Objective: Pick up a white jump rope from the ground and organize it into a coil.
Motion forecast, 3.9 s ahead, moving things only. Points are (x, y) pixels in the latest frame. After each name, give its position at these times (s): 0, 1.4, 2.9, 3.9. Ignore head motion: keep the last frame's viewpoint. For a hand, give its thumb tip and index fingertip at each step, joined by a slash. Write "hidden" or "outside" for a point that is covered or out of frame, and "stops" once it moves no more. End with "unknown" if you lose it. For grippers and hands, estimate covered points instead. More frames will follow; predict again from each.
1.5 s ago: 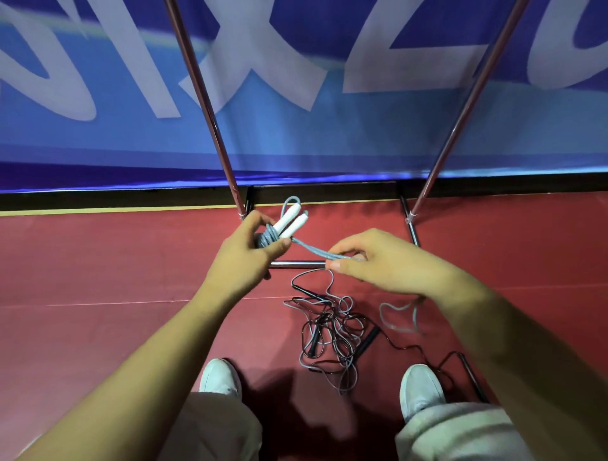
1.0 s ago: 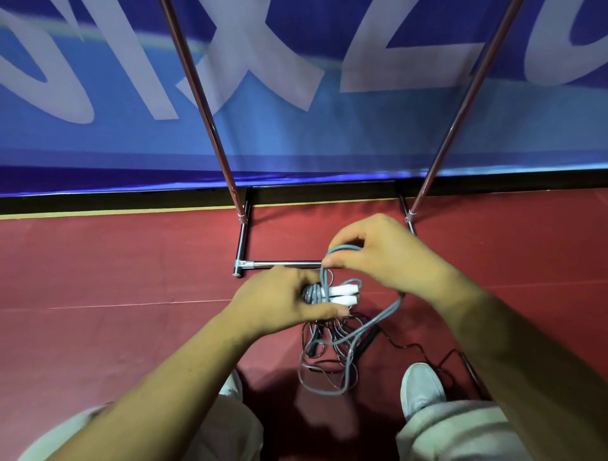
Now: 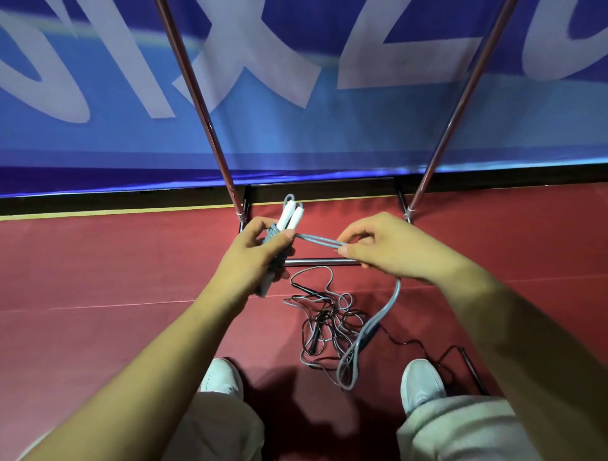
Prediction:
white-handled jump rope with grey cord: (279, 238) (277, 243) (294, 254) (322, 268)
left hand: (293, 232)/(287, 235) (287, 228)/(294, 225) (301, 230)/(312, 223) (340, 279)/(333, 291)

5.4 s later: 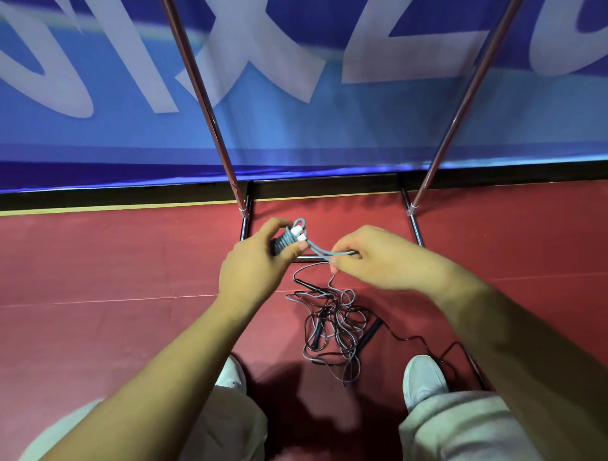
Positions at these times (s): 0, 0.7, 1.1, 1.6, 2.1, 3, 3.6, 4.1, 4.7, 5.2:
white-handled jump rope with grey cord: (287, 240) (328, 297) (285, 255) (278, 245) (324, 292) (301, 265) (292, 263) (299, 271) (303, 277) (305, 276)
left hand: (308, 244)/(293, 227) (357, 313)/(320, 310) (293, 206)/(296, 229) (292, 229)/(293, 219) (330, 313)/(329, 301) (306, 214)/(325, 220) (290, 210)/(325, 232) (296, 217)/(329, 240) (308, 221)/(336, 253) (310, 223)/(331, 250)
right hand: (332, 258)/(338, 273) (331, 273)/(349, 269) (344, 228)/(352, 249) (331, 245)/(334, 256) (330, 267)/(332, 273) (337, 227)/(326, 217) (331, 225)/(317, 209) (336, 224)/(334, 216) (327, 235)/(328, 225) (336, 236)/(319, 222)

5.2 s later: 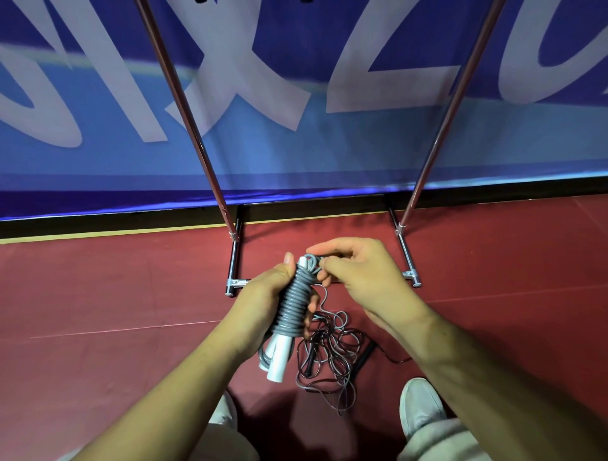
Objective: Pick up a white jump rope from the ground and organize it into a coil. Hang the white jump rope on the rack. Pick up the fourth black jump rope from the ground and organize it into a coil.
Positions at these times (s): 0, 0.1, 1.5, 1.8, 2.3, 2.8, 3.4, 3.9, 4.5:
white-handled jump rope with grey cord: (294, 308) (292, 309) (332, 151) (363, 45) outside outside stops
black jump rope with black cord: (310, 358) (310, 358) (310, 358) (310, 358) (310, 358) (310, 358) (310, 358) (310, 358) (319, 342)
left hand: (297, 254)/(319, 280) (298, 254)/(317, 280) (365, 77)/(358, 60) outside outside outside (317, 214)/(314, 220) (307, 321)/(303, 324) (313, 350)/(312, 348)
right hand: (324, 265)/(307, 253) (320, 265)/(307, 256) outside outside outside outside (365, 214)/(370, 218) (341, 316)/(348, 317) (336, 340)/(343, 344)

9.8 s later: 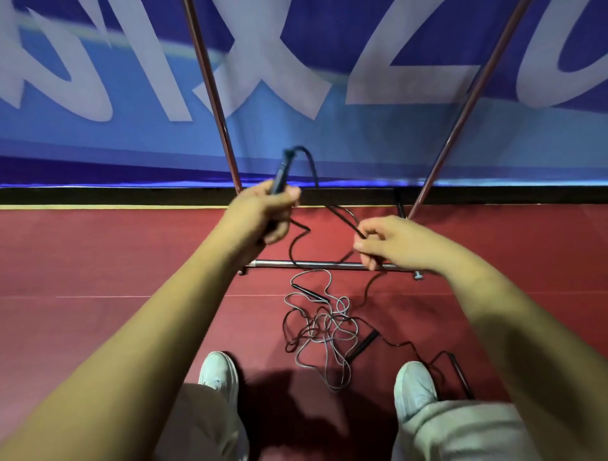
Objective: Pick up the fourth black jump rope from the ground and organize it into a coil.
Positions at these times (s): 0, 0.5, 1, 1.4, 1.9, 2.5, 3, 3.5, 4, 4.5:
black jump rope with black cord: (309, 223) (311, 248) (287, 196) (296, 237) (304, 217) (322, 222) (296, 216) (321, 216) (313, 255) (324, 225)
left hand: (296, 194)/(287, 201) (306, 220)/(309, 218) (261, 173)/(248, 183) (295, 214)/(298, 211) (265, 178)/(260, 188) (332, 227)/(323, 240) (274, 210)/(278, 194) (302, 191)/(288, 203) (301, 213)/(306, 209) (313, 211)/(305, 217)
right hand: (355, 247)/(362, 256) (342, 251)/(343, 257) (372, 254)/(384, 268) (339, 251)/(340, 260) (362, 261)/(373, 279) (339, 237)/(349, 251) (362, 247)/(366, 260) (355, 256)/(368, 267) (346, 253)/(369, 265) (349, 256)/(365, 268)

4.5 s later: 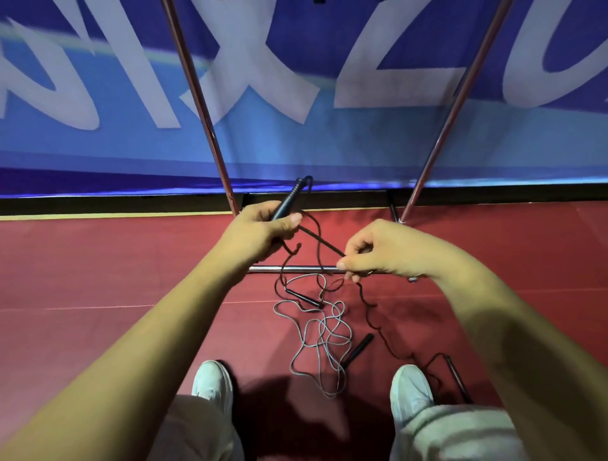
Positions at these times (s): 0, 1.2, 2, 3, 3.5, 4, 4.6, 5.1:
black jump rope with black cord: (309, 233) (274, 198) (277, 193) (289, 221) (316, 227) (287, 246) (326, 240) (333, 239)
left hand: (297, 218)/(289, 225) (240, 177)/(230, 188) (250, 176)/(237, 185) (231, 190)/(235, 188) (312, 224)/(297, 232) (260, 204)/(264, 201) (331, 248)/(343, 256) (337, 260)/(342, 264)
right hand: (335, 264)/(351, 275) (364, 269)/(371, 276) (363, 271)/(379, 279) (370, 248)/(380, 265) (326, 239)/(351, 255) (346, 228)/(345, 245) (347, 203)/(345, 194) (355, 194)/(368, 209)

